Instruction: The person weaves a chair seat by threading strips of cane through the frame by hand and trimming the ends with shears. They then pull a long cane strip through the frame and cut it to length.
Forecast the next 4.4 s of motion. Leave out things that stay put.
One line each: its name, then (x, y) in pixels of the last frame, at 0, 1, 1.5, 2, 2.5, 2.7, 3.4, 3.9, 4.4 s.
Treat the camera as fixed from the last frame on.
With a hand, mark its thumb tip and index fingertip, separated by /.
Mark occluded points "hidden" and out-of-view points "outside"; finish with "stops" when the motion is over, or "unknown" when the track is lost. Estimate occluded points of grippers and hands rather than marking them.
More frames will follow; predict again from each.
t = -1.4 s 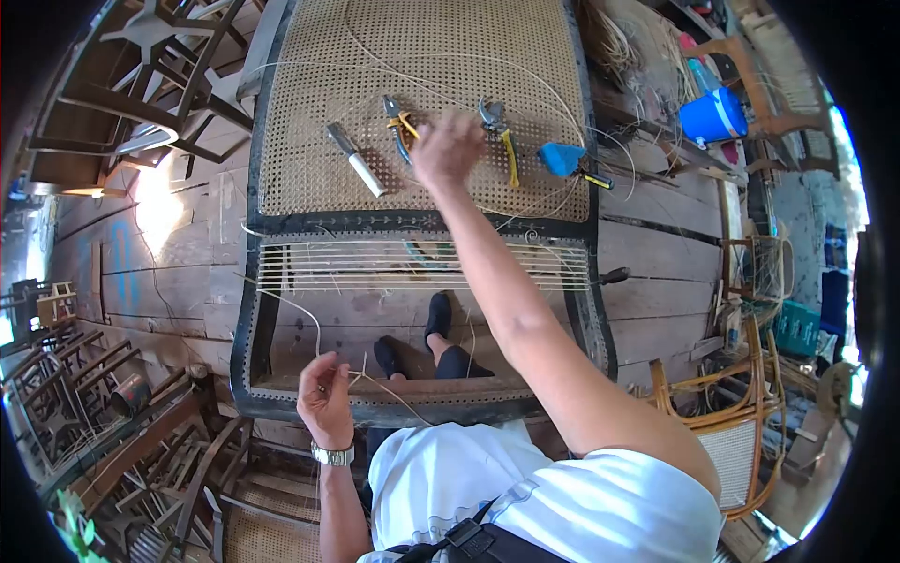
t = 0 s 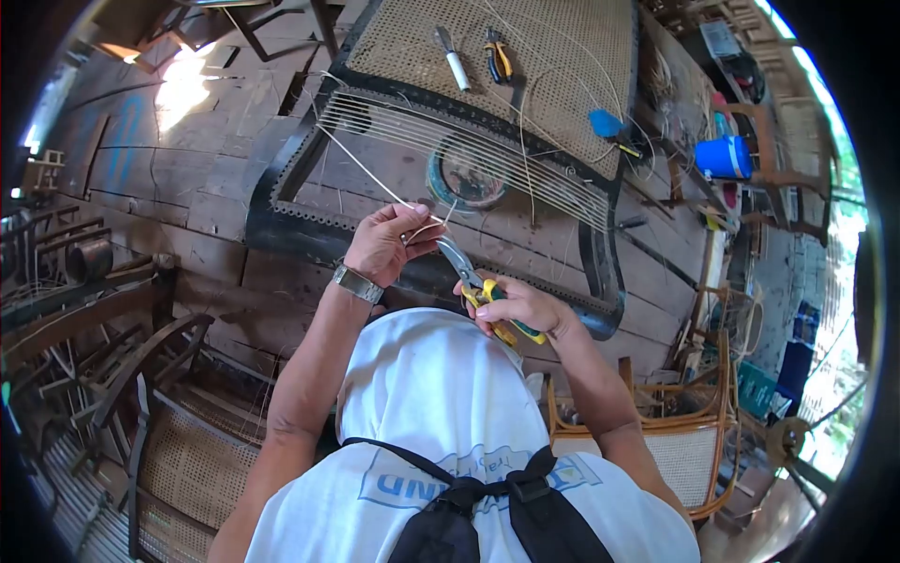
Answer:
yellow and green handled shears: (481, 290) (483, 271) (511, 282) (485, 272) (478, 276) (480, 278) (480, 274) (489, 268) (566, 119)
right hand: (480, 310)/(460, 294) (476, 292)/(465, 273) (507, 315)/(492, 270) (481, 293)/(477, 274) (473, 295)/(464, 273) (475, 294)/(464, 276) (474, 289)/(464, 269) (483, 291)/(469, 271) (555, 125)/(584, 113)

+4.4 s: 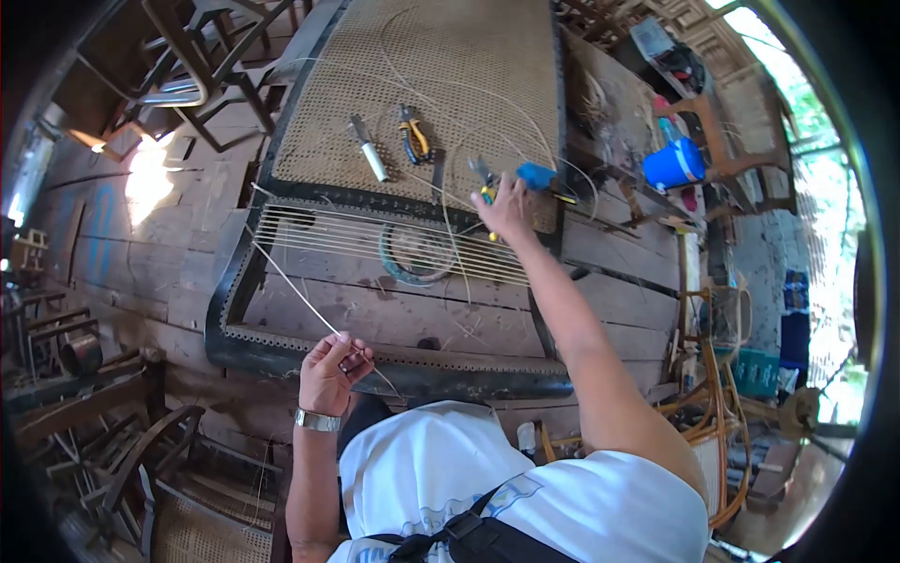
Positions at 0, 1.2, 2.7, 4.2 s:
yellow and green handled shears: (487, 189) (487, 166) stops
long pale cane strip: (326, 324) (372, 284) (629, 393) (527, 335)
left hand: (345, 335)/(348, 339) (385, 288)/(385, 287) (630, 411)/(619, 383) (345, 270)/(336, 274)
right hand: (476, 197)/(505, 175) (452, 319)/(445, 325) (671, 401)/(671, 397) (649, 380)/(648, 377)

